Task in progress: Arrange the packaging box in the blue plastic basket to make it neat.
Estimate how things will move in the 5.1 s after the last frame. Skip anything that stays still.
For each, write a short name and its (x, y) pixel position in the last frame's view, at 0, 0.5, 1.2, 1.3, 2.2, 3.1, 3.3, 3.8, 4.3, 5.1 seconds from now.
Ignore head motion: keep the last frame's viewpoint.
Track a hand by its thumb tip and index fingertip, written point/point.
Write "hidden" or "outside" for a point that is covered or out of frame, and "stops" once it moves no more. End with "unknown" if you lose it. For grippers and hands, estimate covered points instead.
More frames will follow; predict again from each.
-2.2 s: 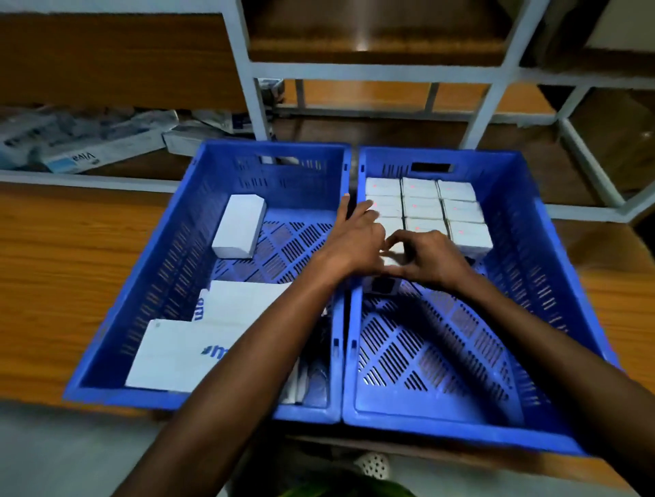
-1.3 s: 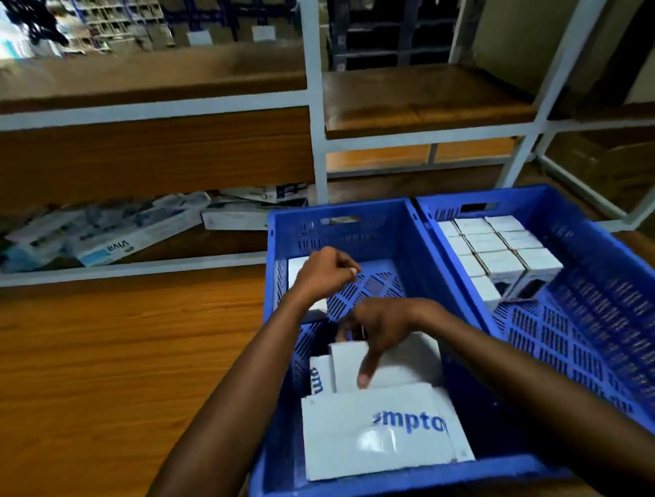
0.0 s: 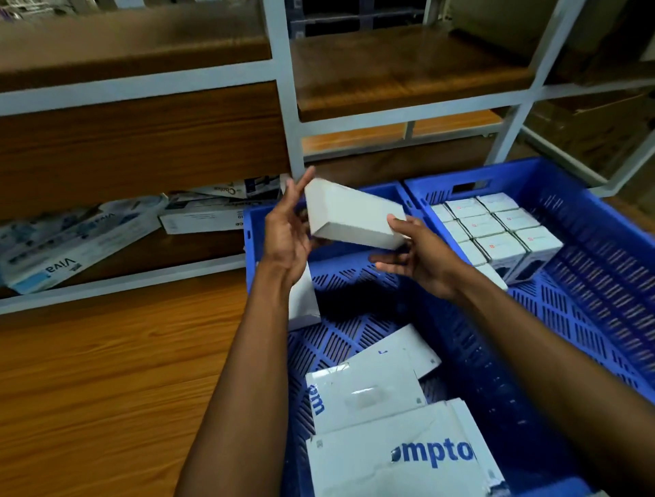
plain white carton: (355, 214) (357, 215) (371, 206) (371, 207) (375, 177) (375, 188) (349, 195) (342, 232) (369, 272) (328, 250)
left hand: (292, 182)/(312, 175) (377, 245)/(346, 183) (388, 233)/(351, 172) (388, 233)/(350, 173) (355, 191)/(307, 163) (354, 194)/(330, 171) (307, 186)/(293, 166) (295, 194)/(305, 192) (316, 308)/(314, 284) (337, 234)/(325, 246)
right hand: (386, 219)/(385, 219) (389, 209)/(376, 213) (378, 216)/(386, 187) (378, 216)/(385, 188) (409, 200)/(423, 188) (401, 209)/(421, 196) (379, 213)/(398, 205) (354, 241)/(364, 220) (369, 267)/(382, 244) (340, 284)/(341, 249)

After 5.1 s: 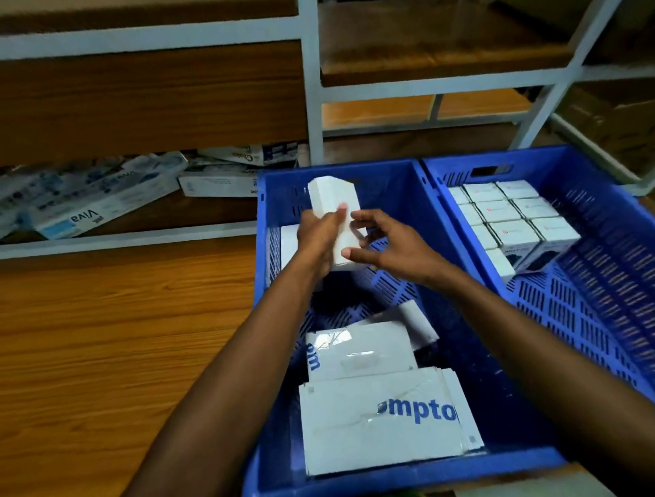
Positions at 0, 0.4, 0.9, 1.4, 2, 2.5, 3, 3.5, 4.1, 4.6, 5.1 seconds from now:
plain white carton: (338, 219) (342, 238) (350, 211) (348, 222) (309, 263) (290, 236) stops
white carton with blue 'mpto' lettering: (382, 421) (382, 421) (382, 421) (382, 421) (382, 421) (382, 421) (382, 421) (369, 399) (382, 203) (394, 183) (395, 160)
left hand: (349, 203)/(336, 216) (331, 215)/(329, 232) (347, 228)/(332, 238) (329, 198)/(313, 168) (297, 220)/(316, 209) (325, 249)/(320, 251) (327, 244)/(338, 234) (351, 246)/(361, 242) (382, 211)/(371, 177) (378, 190)/(357, 172) (368, 187)/(356, 178)
right hand: (346, 252)/(351, 218) (345, 248)/(344, 259) (341, 241)/(339, 241) (367, 246)/(370, 229) (311, 272)/(327, 254) (309, 273)/(316, 268) (334, 319)/(346, 313) (362, 395)/(353, 368) (399, 180)/(409, 184) (428, 164)/(441, 149) (433, 163)/(451, 161)

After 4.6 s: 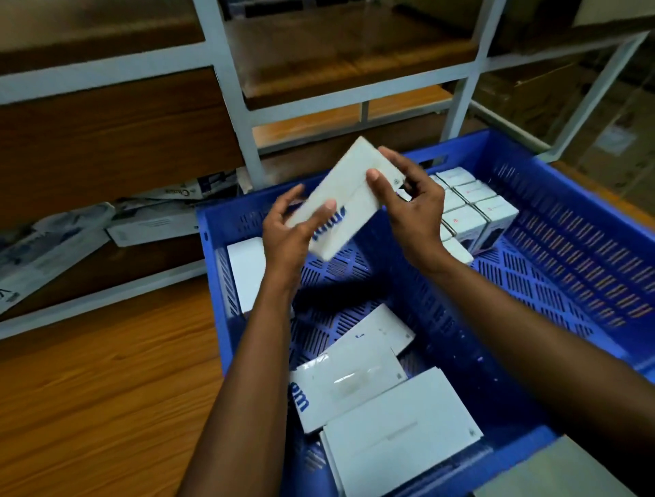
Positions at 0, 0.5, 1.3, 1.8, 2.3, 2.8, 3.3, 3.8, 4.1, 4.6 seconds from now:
white carton with blue 'mpto' lettering: (345, 199) (341, 176) (329, 251) (324, 238) (276, 255) (253, 280) (254, 273) stops
left hand: (330, 208)/(305, 192) (319, 205)/(305, 198) (323, 208)/(329, 187) (313, 204)/(317, 195) (259, 218)/(258, 220) (250, 240)/(249, 243) (263, 240)/(276, 228) (287, 258)/(290, 243) (259, 255)/(273, 246) (261, 247)/(276, 234)
right hand: (373, 174)/(382, 156) (378, 172)/(395, 167) (345, 211)/(345, 181) (325, 207)/(338, 180) (308, 287)/(294, 242) (276, 298)/(270, 267) (304, 292)/(300, 237) (312, 271)/(320, 261) (311, 247)/(296, 267) (314, 226)/(304, 258)

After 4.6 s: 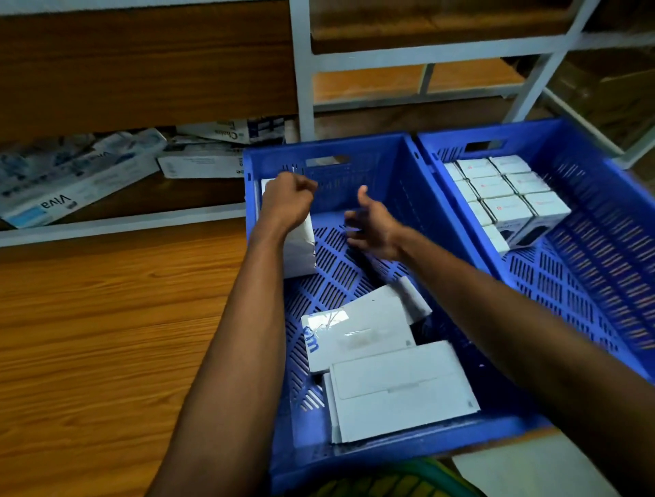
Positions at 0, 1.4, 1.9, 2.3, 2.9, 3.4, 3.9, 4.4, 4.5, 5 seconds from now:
white carton with blue 'om' lettering: (357, 332) (370, 175) (364, 160) (343, 147) (351, 177) (335, 223) (350, 227) stops
white carton with blue 'Cro' lettering: (401, 298) (401, 298) (401, 298) (401, 298) (401, 298) (401, 298) (401, 298) (374, 265) (384, 224) (377, 178)
left hand: (299, 196)/(316, 187) (324, 157)/(324, 161) (317, 151)/(319, 148) (294, 143)/(308, 145) (290, 157)/(295, 176) (336, 233)/(334, 236) (336, 197)/(344, 205) (341, 184)/(349, 189) (335, 157)/(345, 169) (360, 134)/(348, 136)
right hand: (353, 187)/(337, 218) (395, 148)/(364, 164) (375, 168)/(378, 145) (344, 209)/(366, 142) (359, 203)/(371, 192) (344, 260)/(343, 259) (351, 279)/(349, 244) (369, 297)/(361, 259) (369, 264)/(374, 226) (361, 173)/(349, 206)

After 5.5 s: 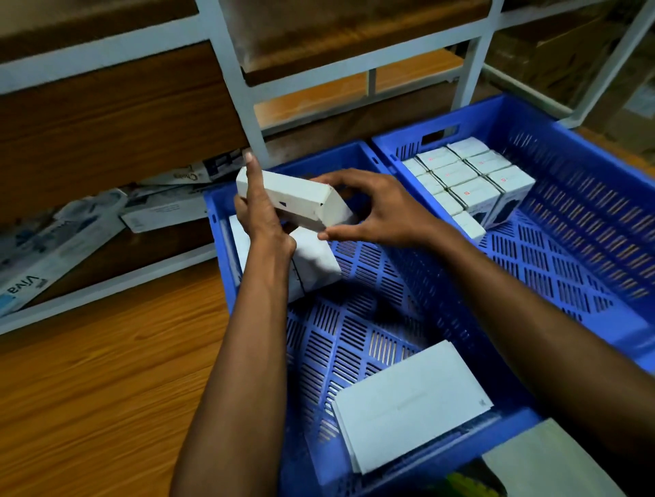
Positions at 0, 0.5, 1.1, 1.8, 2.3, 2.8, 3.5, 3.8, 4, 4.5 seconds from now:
white carton with blue 'Cro' lettering: (295, 199) (295, 198) (281, 195) (287, 200) (283, 193) (275, 195) (273, 182) (272, 187) (269, 187) (278, 188)
left hand: (256, 157)/(264, 180) (263, 169)/(263, 194) (244, 163)/(244, 188) (247, 174)/(250, 194) (240, 175)/(244, 192) (227, 182)/(228, 204) (220, 171)/(221, 181) (222, 173)/(225, 181) (219, 168)/(221, 175) (227, 172)/(256, 170)
right hand: (324, 234)/(316, 180) (329, 207)/(330, 151) (327, 186)/(330, 164) (342, 177)/(332, 166) (309, 198)/(333, 167) (305, 197)/(337, 185) (317, 174)/(334, 159) (314, 188)/(328, 154) (313, 190)/(323, 154) (310, 187)/(320, 163)

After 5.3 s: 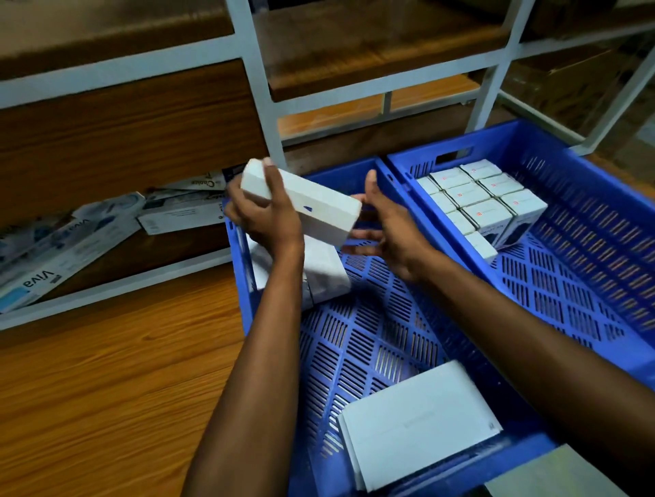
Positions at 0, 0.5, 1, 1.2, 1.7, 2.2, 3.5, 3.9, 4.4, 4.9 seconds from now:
white carton with blue 'Cro' lettering: (302, 202) (328, 210) (333, 212) (340, 198) (340, 249) (319, 254) (330, 269) stops
white carton with taped seam: (421, 424) (421, 424) (421, 424) (421, 424) (421, 424) (421, 424) (352, 226) (341, 222) (324, 195) (313, 192)
left hand: (268, 162)/(255, 174) (306, 171)/(297, 169) (314, 176)/(303, 176) (265, 204)/(256, 193) (312, 269)/(298, 246) (317, 270)/(309, 246) (344, 204)/(328, 190) (323, 200)/(297, 192) (353, 208)/(309, 167) (335, 218)/(304, 171)
right hand: (359, 183)/(344, 209) (346, 238)/(350, 228) (340, 231)/(338, 236) (348, 211)/(354, 209) (347, 257)/(357, 242) (336, 275)/(335, 271) (364, 186)/(360, 212) (345, 213)/(341, 210) (346, 240)/(338, 187) (343, 223)/(328, 179)

